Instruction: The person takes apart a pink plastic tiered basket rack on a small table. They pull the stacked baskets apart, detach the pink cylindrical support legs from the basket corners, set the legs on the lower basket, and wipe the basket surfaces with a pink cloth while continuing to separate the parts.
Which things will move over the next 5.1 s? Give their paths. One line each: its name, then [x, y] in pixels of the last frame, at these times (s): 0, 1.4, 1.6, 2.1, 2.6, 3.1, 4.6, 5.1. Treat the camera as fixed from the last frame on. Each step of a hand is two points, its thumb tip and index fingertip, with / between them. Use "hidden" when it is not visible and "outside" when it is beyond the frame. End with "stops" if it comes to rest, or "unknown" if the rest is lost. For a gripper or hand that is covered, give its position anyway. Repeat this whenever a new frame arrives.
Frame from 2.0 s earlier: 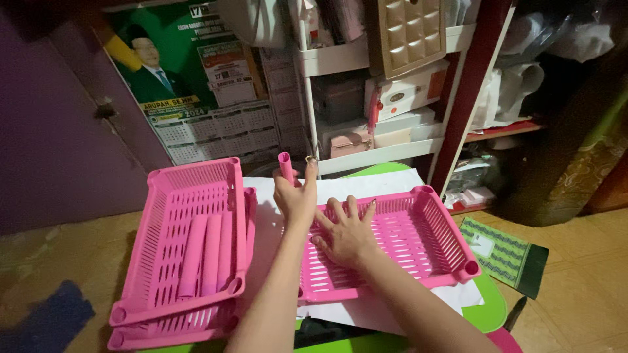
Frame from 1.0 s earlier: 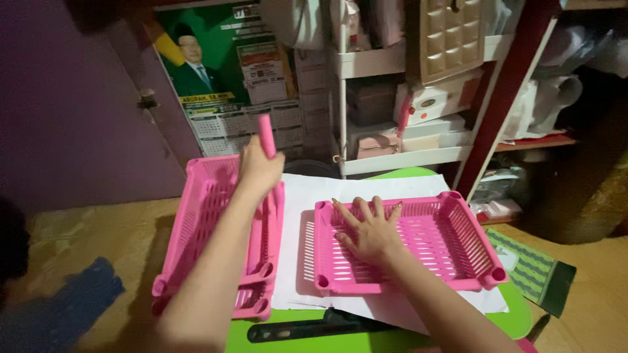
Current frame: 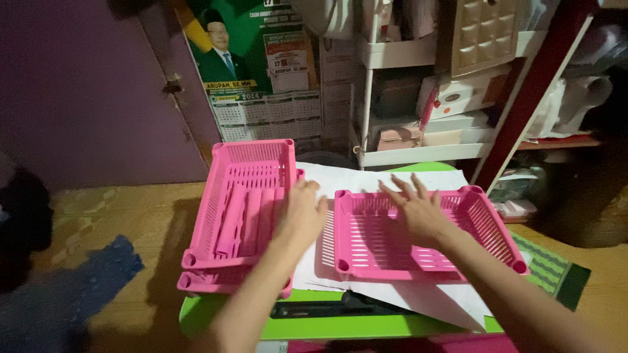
pink slotted plastic basket: [422, 235] [357, 176] [358, 181] [393, 212] [399, 219] [405, 220] stops
pale pink cloth: hidden [432, 211] [432, 214] [483, 172] [423, 208] [372, 237] [362, 221] [362, 253]
left hand: [323, 199]/[316, 192] [302, 192]/[273, 179] [304, 197]/[278, 179] [329, 214]/[313, 188] [338, 227]/[321, 196] [337, 225]/[319, 200] [338, 225]/[329, 200] [338, 224]/[328, 202]
right hand: [379, 229]/[380, 186] [442, 229]/[439, 203] [445, 227]/[438, 224] [487, 172]/[498, 176] [414, 228]/[413, 204] [361, 255]/[354, 253] [342, 233]/[347, 211] [364, 276]/[351, 262]

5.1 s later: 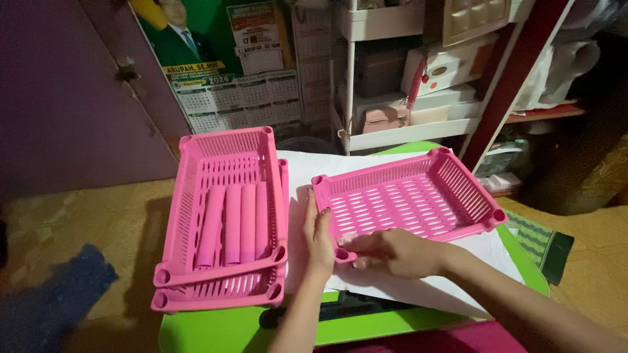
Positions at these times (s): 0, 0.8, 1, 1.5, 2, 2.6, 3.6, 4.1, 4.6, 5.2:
pale pink cloth: [353, 241] [458, 219] [403, 230] [349, 219] [395, 189] [401, 232] [373, 190] [417, 160] [343, 181] [369, 198]
right hand: [357, 265]/[342, 251] [400, 248]/[397, 243] [348, 249]/[345, 235] [328, 234]/[319, 215] [393, 231]/[379, 202] [363, 253]/[362, 254] [326, 194]/[331, 166] [416, 175]/[409, 138] [342, 196]/[328, 173] [358, 192]/[367, 178]

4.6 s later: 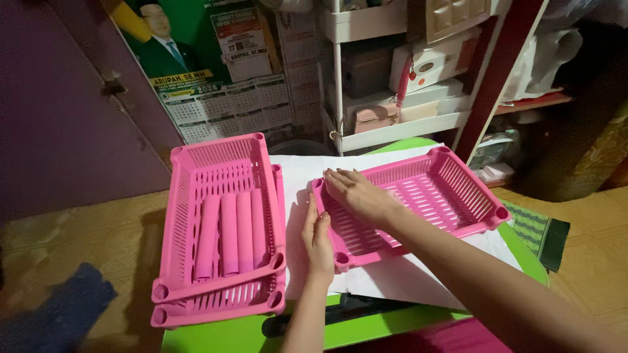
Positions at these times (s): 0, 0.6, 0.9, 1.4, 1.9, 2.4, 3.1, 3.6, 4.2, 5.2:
pale pink cloth: [339, 182] [366, 197] [414, 190] [356, 191] [357, 203] [376, 174] [378, 174] [338, 186] [368, 202] [372, 229]
right hand: [339, 198]/[323, 175] [354, 192]/[363, 177] [408, 182]/[400, 153] [362, 194]/[345, 163] [332, 193]/[333, 180] [386, 176]/[362, 158] [368, 164]/[371, 164] [344, 186]/[342, 185] [361, 173]/[374, 174] [368, 244]/[374, 238]

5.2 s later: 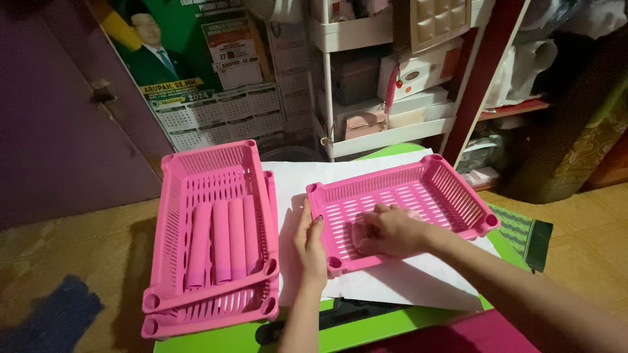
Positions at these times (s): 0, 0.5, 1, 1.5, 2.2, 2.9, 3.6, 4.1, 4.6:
pink slotted plastic basket: [394, 214] [394, 213] [396, 213] [395, 213] [392, 214] [391, 215] [371, 213] [368, 224] [366, 225]
pale pink cloth: [364, 233] [345, 255] [411, 242] [340, 246] [400, 242] [388, 250] [329, 224] [404, 216] [421, 227]
left hand: [318, 220]/[308, 201] [317, 220]/[309, 200] [317, 219]/[309, 201] [317, 221]/[306, 203] [314, 221]/[306, 202] [314, 220]/[304, 202] [324, 218]/[278, 204] [333, 220]/[269, 210] [320, 230]/[301, 202]
right hand: [361, 249]/[367, 243] [339, 249]/[341, 258] [404, 243]/[412, 250] [337, 253]/[340, 251] [412, 265]/[408, 246] [400, 275]/[383, 249] [347, 243]/[328, 221] [404, 225]/[388, 208] [418, 247]/[412, 245]

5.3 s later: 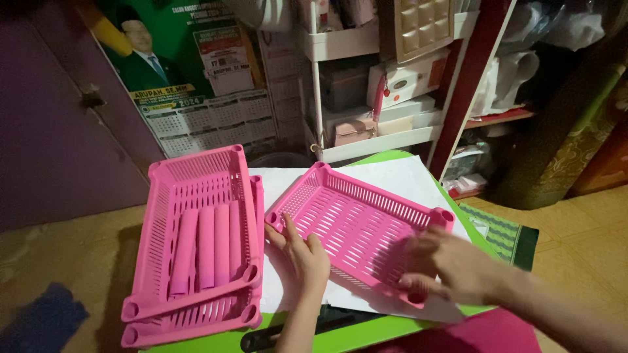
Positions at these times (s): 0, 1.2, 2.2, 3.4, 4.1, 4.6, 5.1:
pink slotted plastic basket: [357, 232] [363, 203] [384, 211] [383, 205] [379, 199] [386, 191] [373, 192]
pale pink cloth: [414, 257] [449, 202] [468, 164] [482, 162] [462, 149] [354, 179] [444, 155]
left hand: [307, 234]/[282, 212] [331, 227]/[304, 202] [338, 242]/[313, 226] [329, 204]/[315, 211] [322, 190]/[310, 204] [316, 178]/[307, 191] [315, 178]/[306, 193]
right hand: [411, 278]/[398, 267] [435, 230]/[415, 214] [493, 166]/[489, 150] [495, 159]/[498, 166] [443, 164]/[446, 155] [329, 227]/[324, 192] [417, 180]/[423, 158]

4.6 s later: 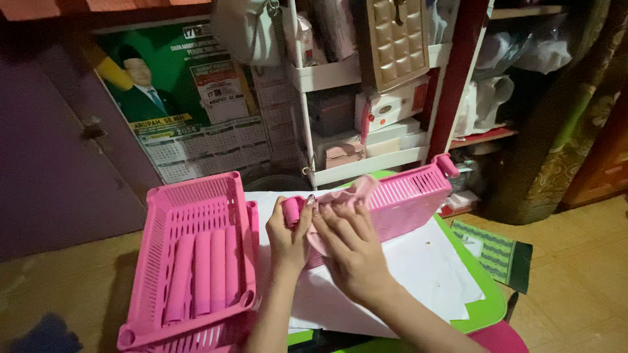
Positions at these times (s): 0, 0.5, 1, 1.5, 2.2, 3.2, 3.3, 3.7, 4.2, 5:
pink slotted plastic basket: [378, 211] [365, 212] [371, 207] [356, 201] [363, 204] [363, 205] [363, 205] [364, 198] [366, 210] [367, 208]
pale pink cloth: [345, 200] [432, 175] [336, 200] [424, 174] [392, 170] [420, 136] [416, 163] [339, 213] [411, 126] [439, 170]
left hand: [309, 200]/[300, 213] [308, 200]/[300, 215] [304, 201]/[298, 211] [290, 185]/[293, 198] [291, 206]/[299, 207] [293, 208]/[300, 209] [292, 209]/[300, 211] [288, 211]/[295, 210] [293, 212]/[299, 209] [297, 210]/[303, 212]
right hand: [323, 249]/[316, 214] [408, 199]/[411, 178] [325, 256]/[313, 221] [401, 207]/[416, 171] [363, 204]/[385, 167] [387, 171]/[402, 137] [401, 181]/[422, 149] [326, 278]/[321, 234] [378, 158]/[393, 125] [432, 174]/[437, 162]

